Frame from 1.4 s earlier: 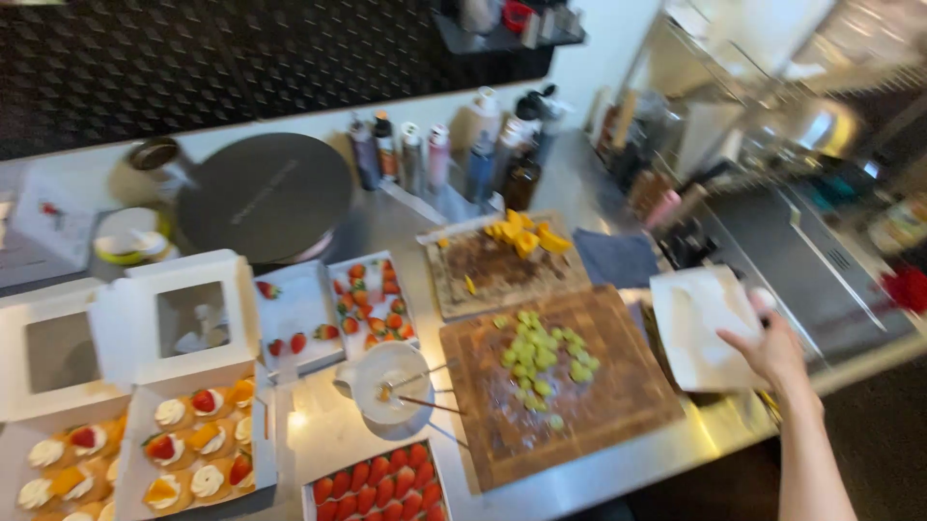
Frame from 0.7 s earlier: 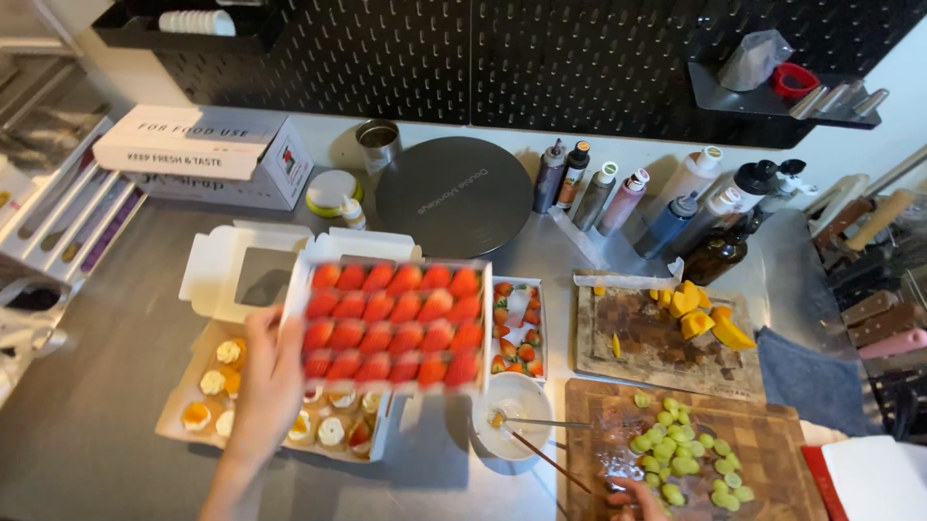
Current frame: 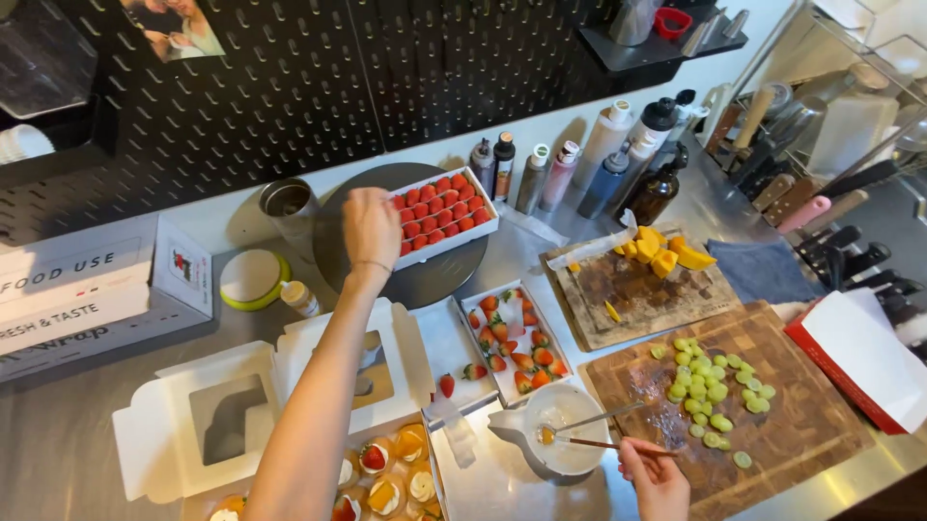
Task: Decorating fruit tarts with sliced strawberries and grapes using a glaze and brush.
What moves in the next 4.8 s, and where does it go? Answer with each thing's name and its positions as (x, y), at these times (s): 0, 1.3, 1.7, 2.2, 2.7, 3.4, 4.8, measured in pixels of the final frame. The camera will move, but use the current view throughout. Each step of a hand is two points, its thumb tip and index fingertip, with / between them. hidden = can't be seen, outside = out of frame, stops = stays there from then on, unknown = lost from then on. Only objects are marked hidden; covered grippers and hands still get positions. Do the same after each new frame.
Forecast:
long wooden glaze brush: (608, 444) (603, 433) (601, 441) (557, 416) (482, 489) outside outside
whole red strawberry: hidden (392, 236) (467, 357) (538, 513) outside outside outside
left hand: (390, 209)/(385, 207) (389, 219)/(382, 213) (479, 360)/(444, 328) outside/(520, 508) outside outside outside
right hand: (628, 453)/(628, 445) (601, 441)/(599, 432) (605, 428)/(600, 434) (631, 411)/(602, 407) (573, 463)/(546, 460) outside outside

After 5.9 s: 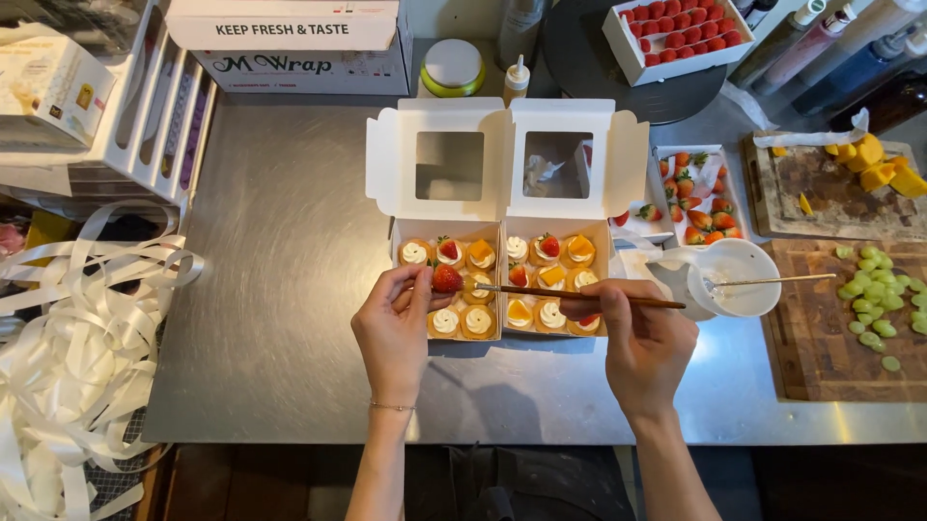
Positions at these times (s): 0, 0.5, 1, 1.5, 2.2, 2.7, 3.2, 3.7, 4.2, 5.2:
long wooden glaze brush: (572, 294) (596, 282) (662, 296) (751, 300) (750, 309) (849, 301) (916, 308) (841, 208) (743, 237) (771, 336)
whole red strawberry: (446, 278) (403, 275) (407, 286) stops
whole red strawberry: hidden hidden hidden hidden hidden hidden (686, 24) (813, 271) (731, 313) (633, 263)
left hand: (426, 273)/(428, 268) (397, 259)/(393, 264) (402, 271)/(395, 275) (398, 273)/(392, 271) (698, 41)/(701, 34) (641, 57)/(620, 63) (702, 28)/outside (811, 295)/(796, 258) (731, 332)/(714, 305) (619, 256)/(611, 255)
right hand: (605, 281)/(582, 291) (649, 271)/(618, 282) (711, 290)/(685, 298) (819, 305)/(787, 306) (758, 314)/(759, 310) (884, 299)/(869, 299) outside outside/(903, 228) (831, 239)/(794, 243) (831, 352)/(800, 342)

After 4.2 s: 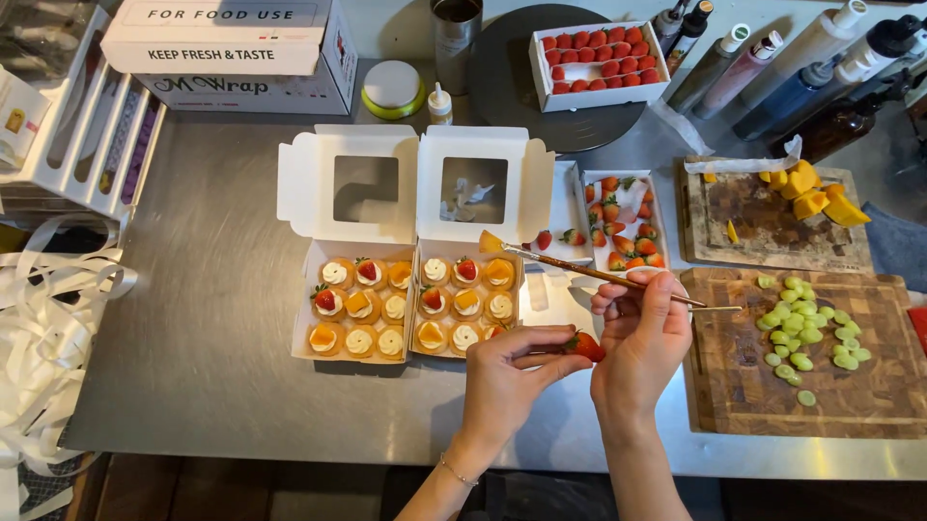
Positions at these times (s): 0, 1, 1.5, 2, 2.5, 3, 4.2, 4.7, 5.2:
long wooden glaze brush: (594, 272) (595, 375) (573, 362) (578, 345) (555, 330) (538, 336) (677, 396) (670, 336) (634, 375)
whole red strawberry: (584, 346) (489, 293) (466, 278) (455, 280) (423, 285) (399, 293) (383, 319) (376, 331) (385, 341)
left hand: (580, 365)/(571, 337) (475, 286)/(473, 283) (456, 273)/(457, 273) (446, 276)/(447, 271) (416, 281)/(418, 273) (392, 284)/(395, 276) (390, 310)/(388, 306) (381, 322)/(378, 317) (396, 335)/(394, 331)
right hand: (667, 278)/(639, 280) (628, 394)/(620, 381) (577, 374)/(576, 370) (591, 360)/(594, 350) (580, 326)/(569, 328) (571, 330)/(549, 336) (726, 412)/(695, 407) (720, 328)/(694, 334) (683, 379)/(658, 380)

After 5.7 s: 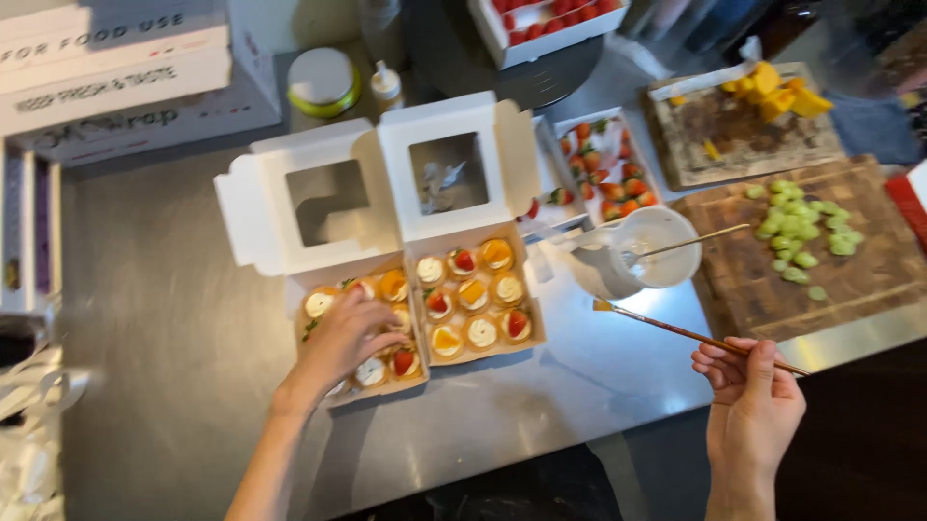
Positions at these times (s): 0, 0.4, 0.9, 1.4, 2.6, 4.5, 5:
long wooden glaze brush: (700, 337) (687, 262) outside (734, 237) (660, 92) stops
white tray of loose leafy strawberries: (605, 166) (605, 166) (605, 166) (605, 166) (599, 88) (614, 72) (614, 72)
white tray with a few strawberries: (552, 181) (552, 181) (552, 181) (552, 181) (548, 161) (562, 151) (562, 151)
clear plastic glaze jug: (656, 247) (656, 247) (656, 247) (656, 247) (656, 247) (643, 188) (636, 151)
white windowed box of fruit tarts: (345, 272) (345, 272) (345, 272) (345, 272) (345, 272) hidden (330, 289)
left hand: (408, 345)/(404, 330) (724, 352)/(716, 357) (810, 214)/(805, 199) (584, 319)/(551, 292) (573, 212)/(575, 207) unknown
right hand: (771, 342)/(738, 343) (693, 257)/(692, 261) outside (738, 247)/(730, 244) (624, 85)/(628, 74) (689, 189)/(673, 202) (674, 162)/(662, 168)

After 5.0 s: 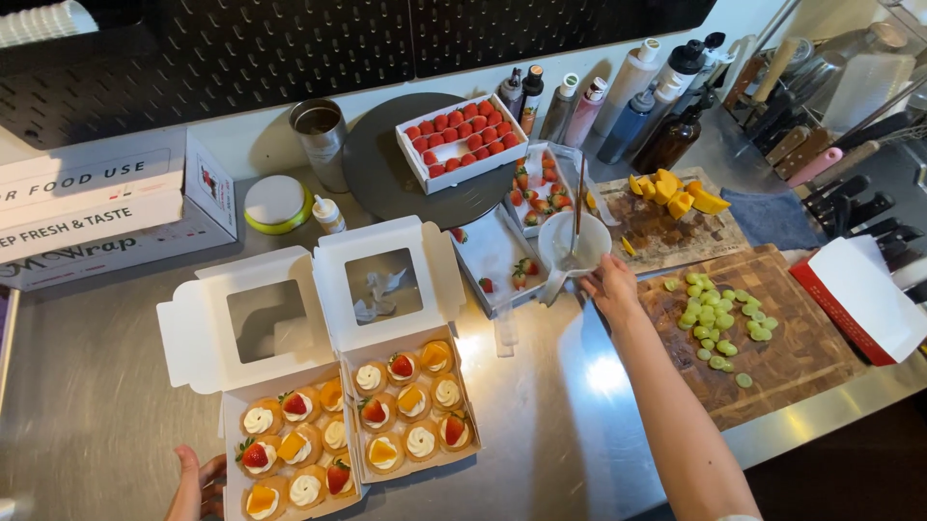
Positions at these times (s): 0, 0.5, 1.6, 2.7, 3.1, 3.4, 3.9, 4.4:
long wooden glaze brush: (578, 203) (578, 203) (578, 203) (576, 198) (609, 210) (608, 224) (911, 241) outside
white windowed box of fruit tarts: (281, 394) (280, 390) (303, 373) (365, 374) stops
white windowed box of fruit tarts: (395, 353) (395, 350) (420, 354) (469, 317) stops
left hand: (178, 444)/(229, 459) (183, 442)/(232, 457) (206, 422)/(254, 433) unknown
right hand: (607, 252)/(599, 257) (497, 375)/(475, 368) (514, 401)/(511, 388) (573, 178)/(584, 165) (599, 211)/(598, 213) (600, 222)/(599, 227) (911, 246)/(865, 251) outside/(923, 286)

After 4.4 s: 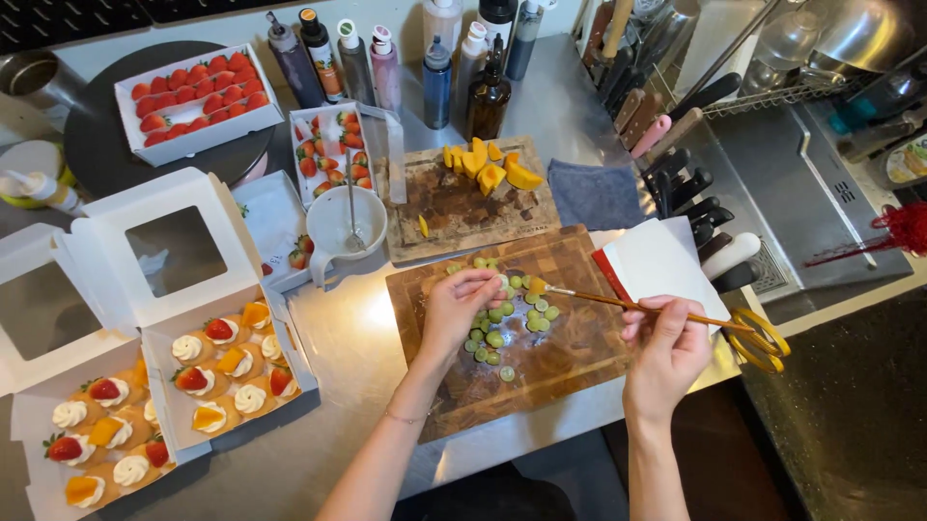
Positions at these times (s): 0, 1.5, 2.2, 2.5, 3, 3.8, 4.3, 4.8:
long wooden glaze brush: (642, 308) (214, 408) (309, 418) (352, 402) (623, 379) (660, 308) (545, 308) (273, 387)
green grape half: (501, 281) (172, 357) (187, 353) stops
green grape half: hidden hidden hidden hidden hidden hidden (463, 300) (306, 352)
left hand: (501, 282)/(495, 270) (189, 368)/(182, 350) (186, 342)/(189, 333) (186, 347)/(192, 334) (392, 331)/(384, 336) (506, 304)/(506, 287) (452, 306)/(452, 290) (296, 360)/(298, 343)
right hand: (683, 297)/(647, 302) (365, 360)/(357, 368) (448, 373)/(438, 378) (476, 361)/(462, 368) (698, 379)/(663, 373) (689, 309)/(656, 312) (588, 296)/(559, 308) (390, 334)/(377, 351)

